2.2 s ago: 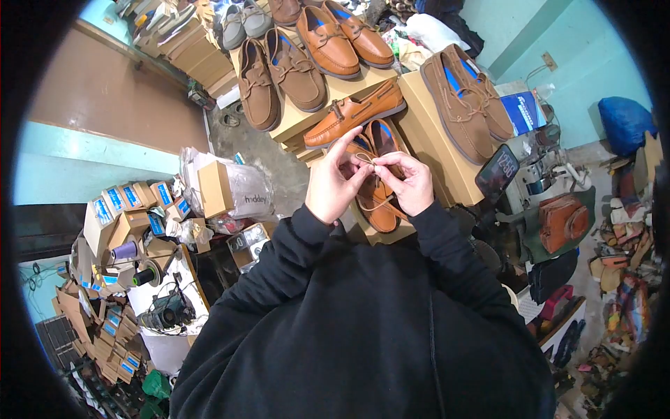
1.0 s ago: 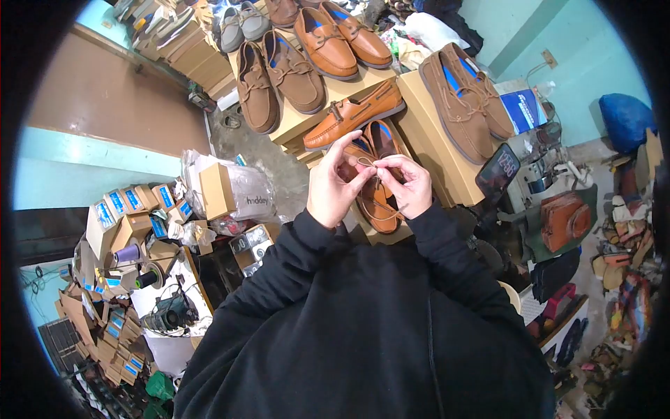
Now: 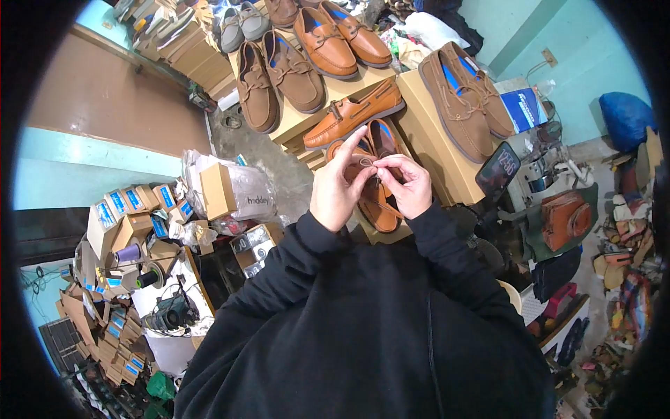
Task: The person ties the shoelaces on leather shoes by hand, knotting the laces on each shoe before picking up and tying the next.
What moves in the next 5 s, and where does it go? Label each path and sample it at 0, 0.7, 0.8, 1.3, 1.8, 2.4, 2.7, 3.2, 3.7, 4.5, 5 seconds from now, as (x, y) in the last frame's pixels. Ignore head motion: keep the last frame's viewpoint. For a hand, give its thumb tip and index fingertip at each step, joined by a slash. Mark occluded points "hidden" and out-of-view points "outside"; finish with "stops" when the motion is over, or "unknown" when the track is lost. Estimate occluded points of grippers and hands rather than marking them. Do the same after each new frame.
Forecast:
left hand: (375, 172)/(364, 127) (373, 172)/(357, 131) (373, 170)/(357, 133) (372, 171)/(360, 140) (365, 164)/(359, 143) (368, 170)/(367, 144) (369, 173)/(359, 134) (372, 170)/(361, 133) (373, 167)/(363, 136) (367, 161)/(364, 146) (372, 167)/(371, 147)

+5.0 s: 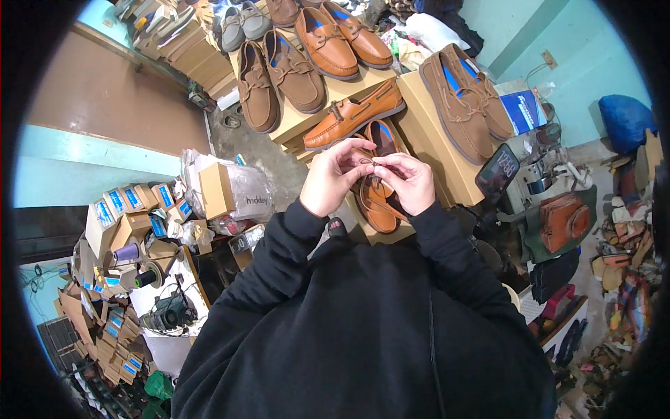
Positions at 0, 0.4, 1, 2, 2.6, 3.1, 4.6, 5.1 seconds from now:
left hand: (372, 168)/(372, 148) (365, 168)/(361, 141) (372, 168)/(369, 142) (367, 163)/(362, 150) (368, 169)/(362, 148) (368, 167)/(365, 148) (365, 161)/(363, 147) (362, 159)/(362, 142)

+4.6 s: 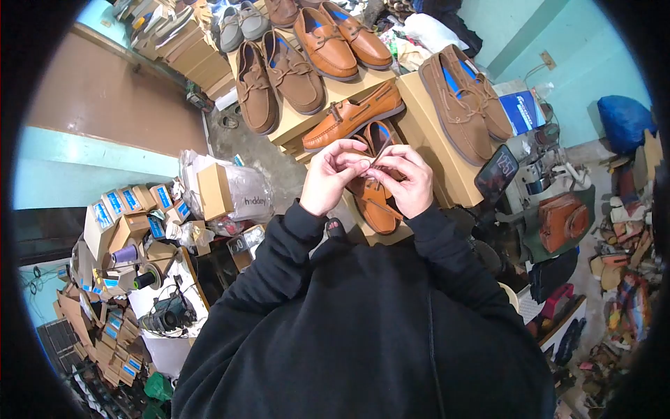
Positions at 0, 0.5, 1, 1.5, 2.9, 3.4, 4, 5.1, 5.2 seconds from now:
left hand: (365, 163)/(363, 148) (362, 161)/(362, 144) (366, 157)/(345, 148) (364, 157)/(343, 150) (364, 164)/(361, 149) (362, 159)/(353, 142) (361, 160)/(354, 149) stops

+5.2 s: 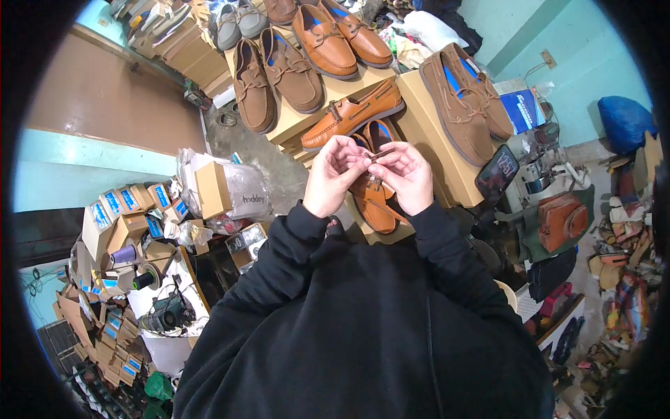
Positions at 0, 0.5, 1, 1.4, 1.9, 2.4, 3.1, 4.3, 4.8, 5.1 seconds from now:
brown leather shoelace: (374, 158) (370, 161) (371, 161) (370, 158) (373, 159) (369, 156) (372, 159) (377, 159) (385, 148) (387, 143)
left hand: (365, 160)/(356, 149) (362, 159)/(356, 145) (363, 163)/(360, 147) (365, 161)/(361, 146) (366, 159)/(367, 148) (362, 156)/(365, 153) (368, 157)/(366, 155) (380, 162)/(378, 153) (378, 144)/(378, 144) (384, 147)/(382, 148)
right hand: (375, 167)/(377, 155) (374, 167)/(372, 160) (377, 167)/(374, 158) (373, 169)/(372, 157) (380, 166)/(375, 153) (372, 160)/(373, 152) (368, 161)/(378, 159) (378, 157)/(381, 157) (380, 152)/(387, 150) (384, 146)/(388, 146)

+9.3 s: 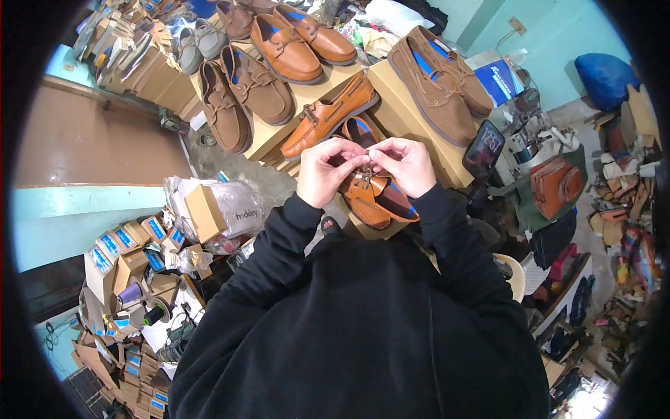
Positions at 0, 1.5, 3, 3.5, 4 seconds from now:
left hand: (362, 160)/(360, 155) (362, 159)/(364, 152) (364, 157)/(363, 150) (361, 156)/(360, 137) (362, 155)/(361, 144)
right hand: (371, 154)/(368, 151) (372, 151)/(371, 153) (373, 154)/(367, 130) (376, 149)/(375, 134) (372, 151)/(368, 149)

